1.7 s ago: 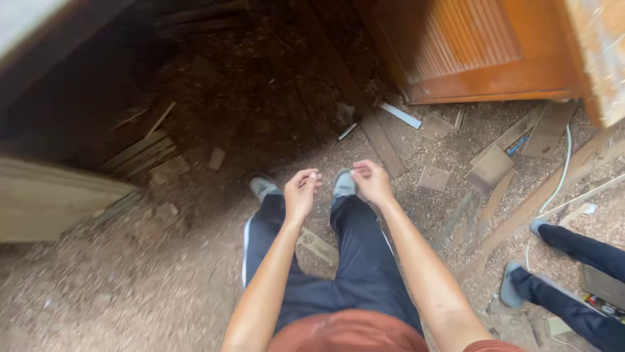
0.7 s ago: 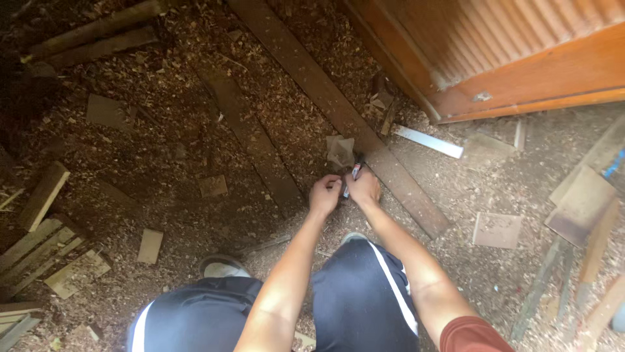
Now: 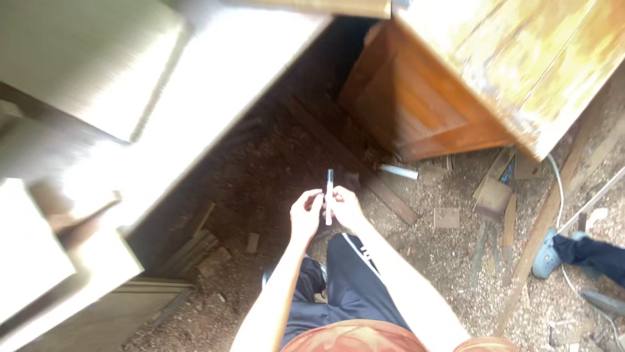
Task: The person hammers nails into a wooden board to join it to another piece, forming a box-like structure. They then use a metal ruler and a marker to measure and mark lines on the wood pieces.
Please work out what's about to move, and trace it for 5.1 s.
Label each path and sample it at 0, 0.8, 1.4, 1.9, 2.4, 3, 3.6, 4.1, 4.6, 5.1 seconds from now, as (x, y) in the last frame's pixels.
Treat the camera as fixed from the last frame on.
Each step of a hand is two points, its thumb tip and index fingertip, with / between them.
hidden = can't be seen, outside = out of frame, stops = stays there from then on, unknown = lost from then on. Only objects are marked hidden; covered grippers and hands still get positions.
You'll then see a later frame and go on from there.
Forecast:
white marker with black cap: (329, 197) outside outside outside outside outside outside outside outside outside
plywood box: (322, 6) (322, 6) (303, 10) (215, 44) (93, 154) (41, 176) stops
wide pinkish plywood panel: (24, 244) (24, 244) (24, 244) (24, 244) (24, 244) (24, 244) (24, 244) (24, 244) outside outside
metal ruler: hidden (330, 38) (330, 38) (267, 71) (151, 147) (145, 164) stops
left hand: (321, 198)/(321, 192) (240, 115)/(246, 110) (209, 26)/(225, 33) (118, 107)/(137, 106) (57, 263)/(80, 245) (85, 315)/(83, 305) outside outside outside outside
right hand: (327, 197)/(326, 196) (270, 113)/(267, 110) (289, 54)/(287, 51) (227, 80)/(226, 97) (133, 180)/(142, 184) (135, 258)/(143, 252) (116, 321)/(130, 303) (112, 304)/(125, 296) (92, 319)/(102, 307) outside/(82, 331)

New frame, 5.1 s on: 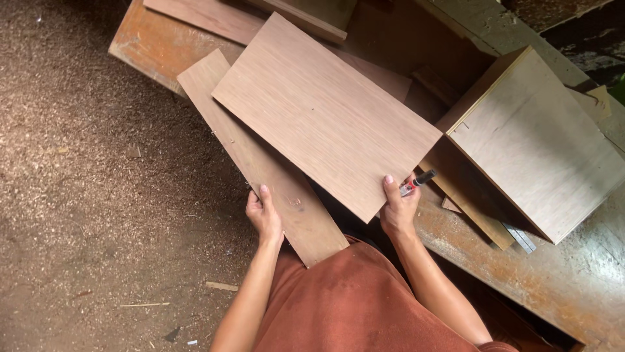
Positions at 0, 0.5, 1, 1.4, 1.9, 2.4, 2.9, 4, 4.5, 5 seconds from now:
white marker with black cap: (410, 187) (406, 157) (387, 120) (383, 120) (392, 114) (383, 131) (361, 147) (361, 169) (360, 158) (366, 162)
wide pinkish plywood panel: (325, 115) (309, 81) (315, 24) (322, 16) (325, 9) (326, 16) (307, 44) (302, 75) (287, 73) (280, 81)
long wooden plank with nails: (264, 164) (244, 124) (240, 46) (236, 4) outside outside stops
left hand: (262, 187)/(270, 190) (252, 153)/(261, 162) (231, 68)/(238, 76) (227, 26)/(231, 28) (251, 29)/(248, 36) (250, 22)/(263, 28) (242, 30)/(244, 17) (219, 27)/(240, 43) (198, 34)/(221, 48) (192, 43)/(203, 47)
right hand: (388, 178)/(393, 168) (379, 146)/(391, 156) (367, 103)/(380, 95) (373, 98)/(382, 96) (377, 94)/(390, 94) (368, 112)/(382, 110) (350, 129)/(366, 127) (347, 151)/(356, 149) (344, 140)/(355, 137) (346, 147)/(353, 143)

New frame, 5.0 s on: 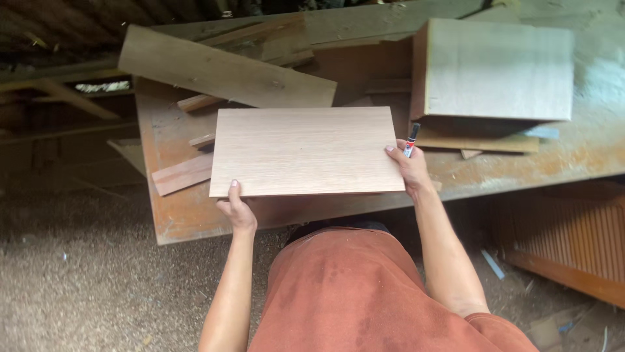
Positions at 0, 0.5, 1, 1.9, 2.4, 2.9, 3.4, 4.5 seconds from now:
white marker with black cap: (410, 145) (526, 194) (577, 161) (602, 130) (538, 142) (399, 141) (357, 126) (348, 131)
wide pinkish plywood panel: (307, 151) (410, 163) (456, 162) (498, 112) (414, 136) (297, 137) (267, 129) (261, 119)
left hand: (233, 183)/(238, 179) (338, 164)/(337, 160) (411, 154)/(405, 155) (447, 107)/(430, 104) (345, 133)/(341, 138) (192, 125)/(201, 141) (170, 106)/(180, 116) (182, 98)/(177, 96)
right hand: (388, 148)/(387, 142) (502, 190)/(505, 171) (561, 161)/(548, 155) outside/(599, 100) (557, 124)/(529, 120) (386, 127)/(384, 123) (343, 119)/(343, 112) (332, 125)/(343, 114)

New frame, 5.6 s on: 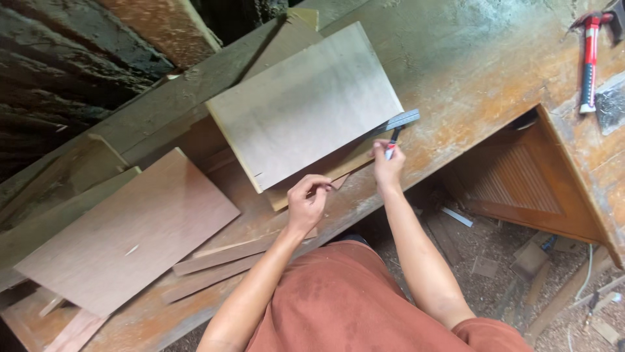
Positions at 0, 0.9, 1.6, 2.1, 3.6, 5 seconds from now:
white marker with black cap: (392, 145) (463, 143) (429, 122) (406, 108) (378, 151) (399, 149)
plywood box: (307, 112) (303, 104) (282, 135) (278, 139) (280, 142) (296, 144)
metal ruler: (395, 122) (420, 131) (399, 143) (392, 141) (375, 126) (372, 109)
left hand: (322, 184)/(327, 180) (300, 148)/(301, 153) (269, 172)/(278, 180) (267, 174)/(279, 181) (235, 210)/(208, 204) (251, 223)/(248, 214)
right hand: (375, 143)/(374, 142) (466, 126)/(457, 128) (422, 114)/(422, 112) (396, 104)/(394, 105) (362, 148)/(369, 161) (387, 151)/(378, 143)

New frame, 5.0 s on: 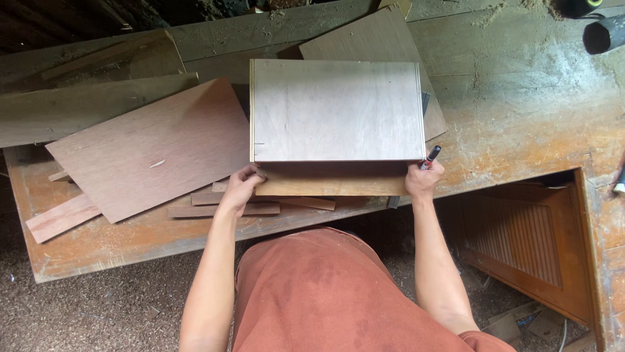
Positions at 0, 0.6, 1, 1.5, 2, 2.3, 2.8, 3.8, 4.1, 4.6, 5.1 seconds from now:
plywood box: (337, 117) (334, 117) (332, 116) (329, 119) (331, 119) (333, 120) (335, 122) (339, 124) (341, 123) (359, 109) (365, 110)
left hand: (263, 177)/(262, 169) (258, 169)/(263, 167) (256, 164)/(255, 170) (254, 165)/(249, 170) (260, 166)/(252, 166) (275, 188)/(254, 172) (269, 174)/(257, 179) (266, 179)/(254, 158) (275, 176)/(258, 157) (282, 151)/(276, 146) (279, 149)/(275, 144)
right hand: (416, 160)/(411, 149) (414, 161)/(408, 147) (411, 163)/(412, 142) (405, 159)/(400, 158) (404, 159)/(406, 156) (409, 162)/(408, 156) (403, 162)/(405, 154) (408, 161)/(413, 154) (409, 159)/(412, 150) (424, 155)/(423, 148) (420, 160)/(428, 159)

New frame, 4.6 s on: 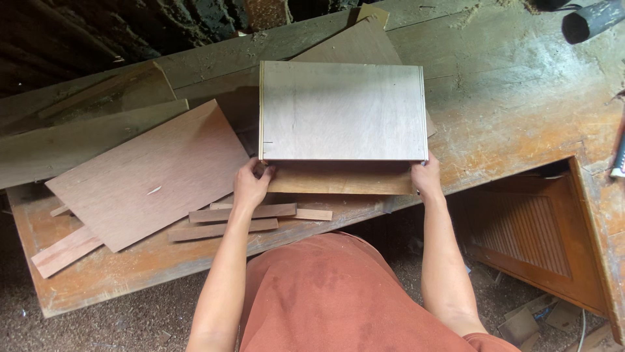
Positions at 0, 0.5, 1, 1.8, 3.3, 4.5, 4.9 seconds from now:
white marker with black cap: (422, 162) (428, 162) (413, 151) (266, 164) (442, 187) (441, 179) (438, 178)
wide pinkish plywood panel: (148, 175) (148, 175) (148, 175) (141, 196) (351, 163) (359, 172) (359, 168)
left hand: (272, 167)/(266, 163) (269, 165)/(265, 161) (239, 178)/(238, 175) (135, 230)/(100, 228) (269, 154)/(261, 148) (268, 161)/(264, 151) (266, 158)/(266, 153)
right hand: (413, 157)/(412, 149) (410, 162)/(418, 160) (395, 169)/(418, 143) (253, 172)/(265, 152) (472, 177)/(444, 175) (464, 165)/(439, 172) (462, 165)/(437, 168)

